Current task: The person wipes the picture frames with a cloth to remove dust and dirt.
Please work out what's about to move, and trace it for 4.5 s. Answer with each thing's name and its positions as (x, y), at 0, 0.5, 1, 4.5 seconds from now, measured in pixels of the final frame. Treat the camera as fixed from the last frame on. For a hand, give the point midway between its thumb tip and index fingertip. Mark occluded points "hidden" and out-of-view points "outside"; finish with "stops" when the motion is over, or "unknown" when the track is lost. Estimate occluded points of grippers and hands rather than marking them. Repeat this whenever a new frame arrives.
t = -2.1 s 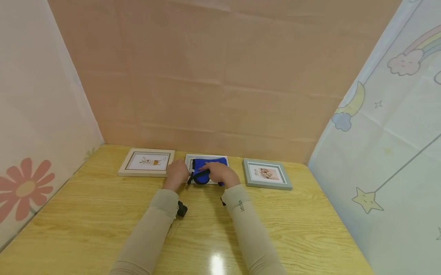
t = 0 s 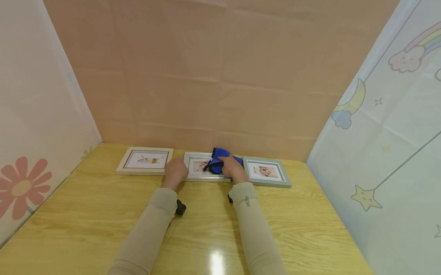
blue cloth with black trim: (223, 161) (211, 164) (220, 164) (281, 167)
left hand: (184, 173) (185, 171) (184, 172) (250, 179)
right hand: (224, 163) (208, 169) (220, 166) (281, 167)

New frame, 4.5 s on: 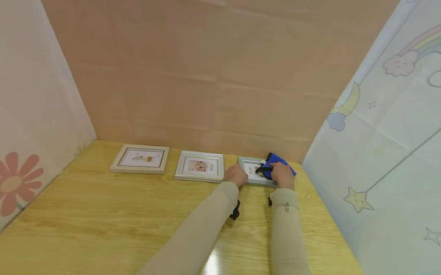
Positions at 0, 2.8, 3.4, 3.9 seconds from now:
blue cloth with black trim: (277, 167) (273, 167) (266, 165) (273, 169)
right hand: (276, 168) (272, 167) (263, 167) (273, 170)

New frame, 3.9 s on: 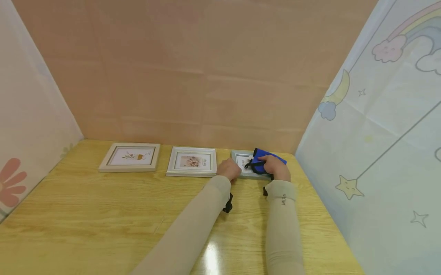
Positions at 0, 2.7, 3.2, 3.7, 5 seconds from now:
blue cloth with black trim: (267, 162) hidden (269, 177) (259, 176) (265, 161)

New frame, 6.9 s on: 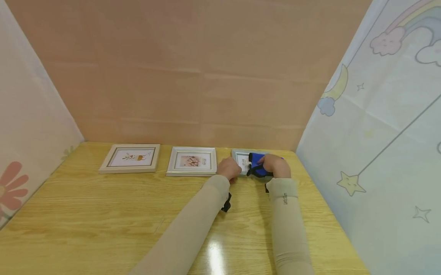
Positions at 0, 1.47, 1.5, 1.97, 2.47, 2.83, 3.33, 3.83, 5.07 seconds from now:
blue cloth with black trim: (260, 165) (267, 163) (267, 160) (265, 157) (265, 171) (261, 166) (227, 187) (231, 186) (235, 159)
left hand: (239, 174) (239, 175) (239, 175) (239, 175) (240, 174) (232, 154) (220, 172) (239, 198) (248, 160)
right hand: (266, 163) (272, 163) (270, 161) (265, 158) (275, 172) (268, 162) (228, 192) (280, 164) unknown

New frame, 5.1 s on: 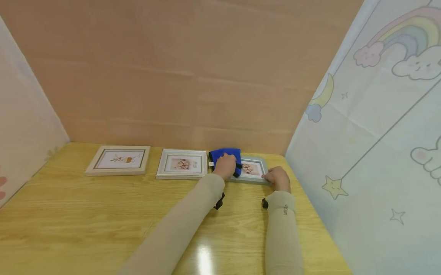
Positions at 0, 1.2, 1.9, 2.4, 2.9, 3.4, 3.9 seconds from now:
blue cloth with black trim: (225, 162) (228, 173) (227, 173) (232, 163) (234, 175) (230, 169) hidden
left hand: (238, 163) (239, 178) (238, 178) (242, 172) (248, 183) (242, 174) unknown

